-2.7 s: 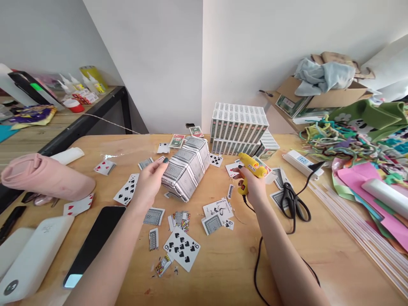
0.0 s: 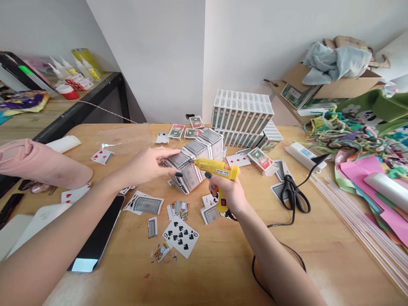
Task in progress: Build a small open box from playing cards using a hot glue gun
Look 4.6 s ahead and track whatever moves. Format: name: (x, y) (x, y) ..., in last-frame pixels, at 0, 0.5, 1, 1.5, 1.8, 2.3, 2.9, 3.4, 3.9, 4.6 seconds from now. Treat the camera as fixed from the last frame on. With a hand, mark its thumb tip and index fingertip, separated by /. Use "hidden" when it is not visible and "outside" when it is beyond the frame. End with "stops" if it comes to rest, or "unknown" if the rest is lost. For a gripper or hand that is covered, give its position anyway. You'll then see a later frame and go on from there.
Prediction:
yellow hot glue gun: (221, 172) (219, 174) (219, 174) (217, 174) (217, 174) (218, 173) (218, 172) (218, 173) (219, 172) (213, 182)
right hand: (208, 176)/(214, 187) (204, 179)/(213, 190) (206, 179)/(204, 179) (202, 179)/(206, 183) (202, 179)/(210, 187) (204, 175)/(207, 184) (207, 175)/(208, 182) (205, 174)/(210, 184) (205, 174)/(210, 182) (213, 172)/(214, 194)

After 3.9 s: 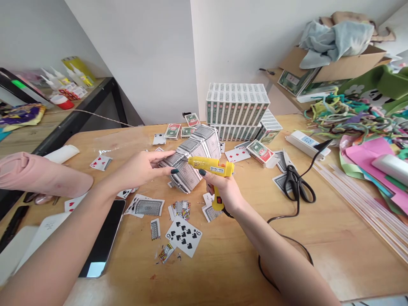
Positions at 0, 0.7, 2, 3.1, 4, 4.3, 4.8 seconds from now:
playing-card box: (191, 157) (191, 157) (200, 161) stops
yellow hot glue gun: (215, 169) (210, 179) (233, 163) (236, 161) (232, 165) stops
left hand: (175, 169)/(175, 151) (176, 170)/(176, 151) (199, 178)/(203, 172) (196, 178)/(202, 172) (193, 182)/(200, 177) (197, 180)/(201, 173) (195, 181)/(202, 173)
right hand: (201, 172)/(208, 180) (209, 170)/(212, 192) (231, 158)/(231, 176) (232, 163)/(232, 175) (225, 167)/(225, 179) stops

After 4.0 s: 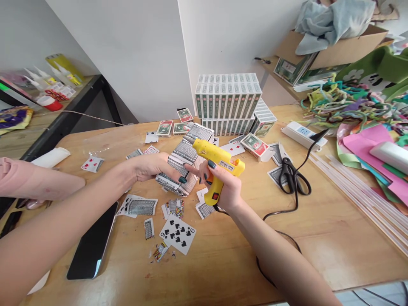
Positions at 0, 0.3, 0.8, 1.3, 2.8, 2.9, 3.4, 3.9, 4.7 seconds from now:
playing-card box: (184, 159) (184, 159) (184, 157) (181, 156) (188, 157) (188, 158) (169, 154) (174, 169) (175, 168)
yellow hot glue gun: (219, 162) (218, 161) (218, 160) (257, 141) (261, 137) (259, 139) (263, 149) (236, 163) (229, 160)
left hand: (183, 181)/(191, 175) (186, 178)/(192, 171) (185, 179)/(193, 171) (178, 186)/(177, 181) (184, 192)/(188, 188) (190, 189)/(188, 191) (179, 144)/(174, 149) (170, 134)/(174, 140) (179, 134)/(187, 134)
right hand: (210, 164)/(213, 177) (209, 165)/(211, 178) (211, 163)/(212, 178) (253, 145)/(249, 161) (257, 143)/(252, 151) (253, 143)/(250, 151) (244, 158)/(239, 159) (215, 171)/(210, 169) (208, 169)/(216, 182)

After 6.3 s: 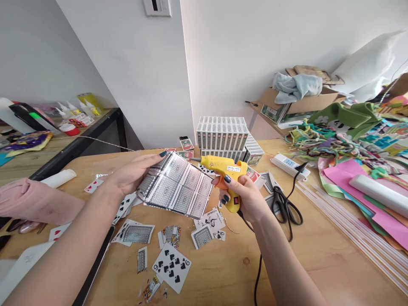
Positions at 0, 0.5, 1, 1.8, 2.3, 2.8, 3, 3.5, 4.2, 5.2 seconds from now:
yellow hot glue gun: (228, 171) (221, 178) (215, 181) (214, 181) (214, 181) (216, 180) (217, 180) (218, 180) (220, 177) (207, 185)
left hand: (166, 160)/(170, 162) (173, 162)/(176, 164) (176, 163)/(179, 164) (178, 164)/(181, 164) (178, 165)/(182, 163) (180, 165)/(182, 166) stops
right hand: (224, 178)/(216, 182) (211, 185)/(207, 183) (204, 188)/(201, 194) (209, 186)/(205, 205) (209, 187)/(209, 210) (211, 186)/(209, 199) (211, 186)/(214, 205) (212, 184)/(221, 211) (214, 181)/(222, 210) (209, 178)/(204, 190)

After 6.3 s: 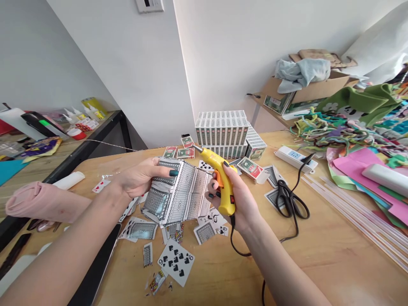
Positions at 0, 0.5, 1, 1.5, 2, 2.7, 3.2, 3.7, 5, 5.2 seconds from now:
playing-card box: (178, 191) (179, 192) (177, 191) (178, 190) (179, 190) (181, 189) (187, 177) (184, 176) (184, 179) (183, 182)
yellow hot glue gun: (220, 172) (222, 171) (222, 170) (223, 170) (223, 169) (221, 171) (220, 169) (217, 172) (214, 176) (210, 179)
left hand: (178, 176)/(186, 172) (182, 174)/(188, 169) (178, 171)/(180, 171) (181, 167)/(180, 170) (182, 171)/(183, 169) (185, 173)/(189, 169) (181, 168)/(186, 170) (174, 165)/(173, 168) (181, 165)/(179, 170) (180, 164)/(175, 170)
right hand: (223, 165)/(216, 177) (227, 163)/(218, 175) (226, 163)/(218, 175) (227, 162)/(218, 175) (227, 162)/(219, 174) (225, 163)/(217, 176) (225, 163)/(219, 175) (213, 172)/(206, 184) (210, 180)/(203, 191) (207, 182)/(205, 200)

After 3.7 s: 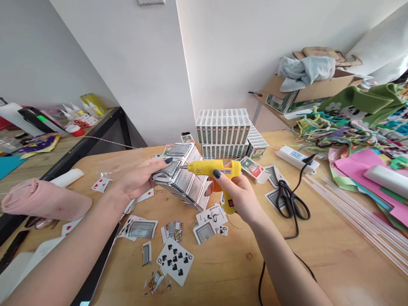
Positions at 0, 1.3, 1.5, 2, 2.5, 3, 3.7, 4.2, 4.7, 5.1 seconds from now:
yellow hot glue gun: (218, 172) (215, 176) (212, 179) (210, 179) (212, 180) (213, 180) (212, 179) (214, 179) (217, 176) (218, 175)
right hand: (214, 172)/(207, 184) (211, 180)/(203, 192) (208, 182)/(206, 200) (205, 183)/(211, 211) (206, 185)/(211, 200) (206, 185)/(215, 199) (206, 184)/(205, 198) (208, 183)/(217, 202) (210, 181)/(222, 204) (210, 177)/(220, 199)

